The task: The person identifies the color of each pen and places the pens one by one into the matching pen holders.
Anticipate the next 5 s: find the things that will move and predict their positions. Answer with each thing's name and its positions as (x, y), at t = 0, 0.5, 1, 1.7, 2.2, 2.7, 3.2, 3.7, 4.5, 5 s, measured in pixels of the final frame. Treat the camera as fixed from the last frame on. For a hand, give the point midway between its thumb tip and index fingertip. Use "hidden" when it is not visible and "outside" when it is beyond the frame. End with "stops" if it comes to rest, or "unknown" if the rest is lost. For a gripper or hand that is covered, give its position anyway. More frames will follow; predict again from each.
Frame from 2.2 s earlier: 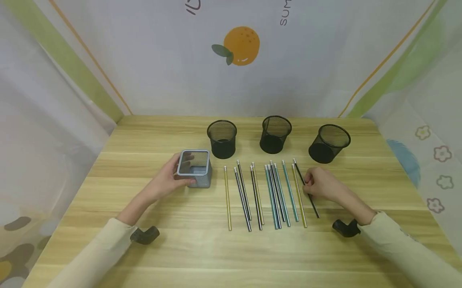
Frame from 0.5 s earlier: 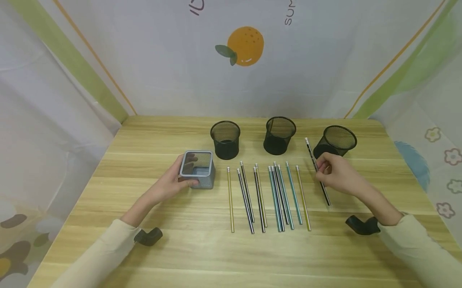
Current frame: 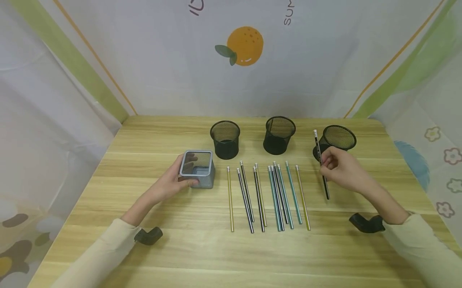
black pencil: (322, 165) (325, 159) (331, 150) (336, 144) (344, 139) (353, 131) (361, 127) (369, 122) (378, 113) (367, 123)
right hand: (319, 167) (323, 160) (329, 154) (333, 150) (340, 145) (348, 138) (356, 134) (363, 128) (370, 120) (363, 128)

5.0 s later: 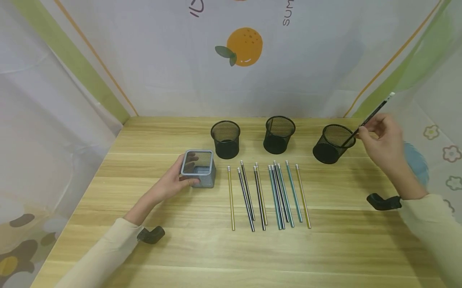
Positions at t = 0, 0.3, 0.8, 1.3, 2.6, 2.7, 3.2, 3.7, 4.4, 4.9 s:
black pencil: (366, 122) (360, 125) (351, 133) (353, 144) stops
right hand: (362, 127) (357, 131) (350, 132) (357, 121) (314, 150) (311, 153) (304, 162) (301, 172) (296, 178) (297, 179)

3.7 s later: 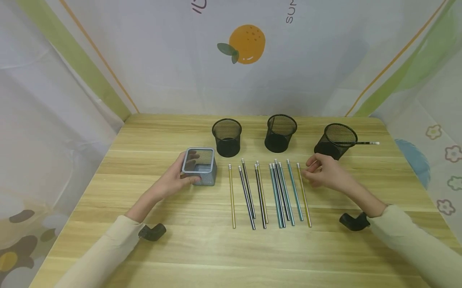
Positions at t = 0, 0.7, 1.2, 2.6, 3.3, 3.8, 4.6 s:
yellow pencil: (304, 195) (304, 195) (306, 195) (309, 196) (314, 194) (315, 189) (316, 179)
right hand: (302, 171) (297, 177) (298, 178) (299, 179) (303, 176) (305, 171) (307, 160)

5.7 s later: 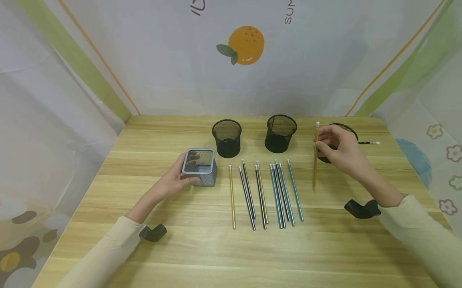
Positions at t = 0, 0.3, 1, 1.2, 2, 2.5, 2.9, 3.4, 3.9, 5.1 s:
yellow pencil: (315, 156) (318, 149) (319, 131) (320, 127) (318, 114) (310, 109) (304, 112) (297, 118) (286, 133) (286, 133)
right hand: (313, 141) (318, 132) (320, 120) (322, 116) (320, 104) (312, 100) (306, 103) (298, 112) (296, 113) (312, 123)

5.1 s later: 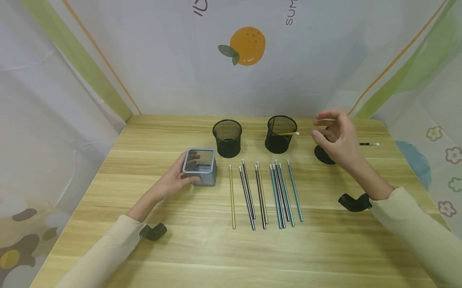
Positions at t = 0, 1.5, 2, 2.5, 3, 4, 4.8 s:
right hand: (313, 124) (294, 162) (290, 169) (288, 175) (289, 176) (290, 177) (290, 172)

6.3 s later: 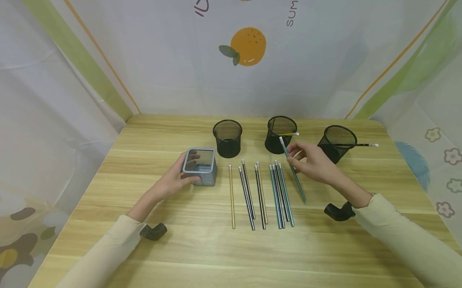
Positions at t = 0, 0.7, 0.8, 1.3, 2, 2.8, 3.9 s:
teal pencil: (293, 170) (284, 160) (281, 158) (266, 155) (254, 138) (248, 119) (237, 122)
right hand: (284, 158) (276, 149) (275, 148) (260, 146) (250, 133) (245, 115) (233, 119)

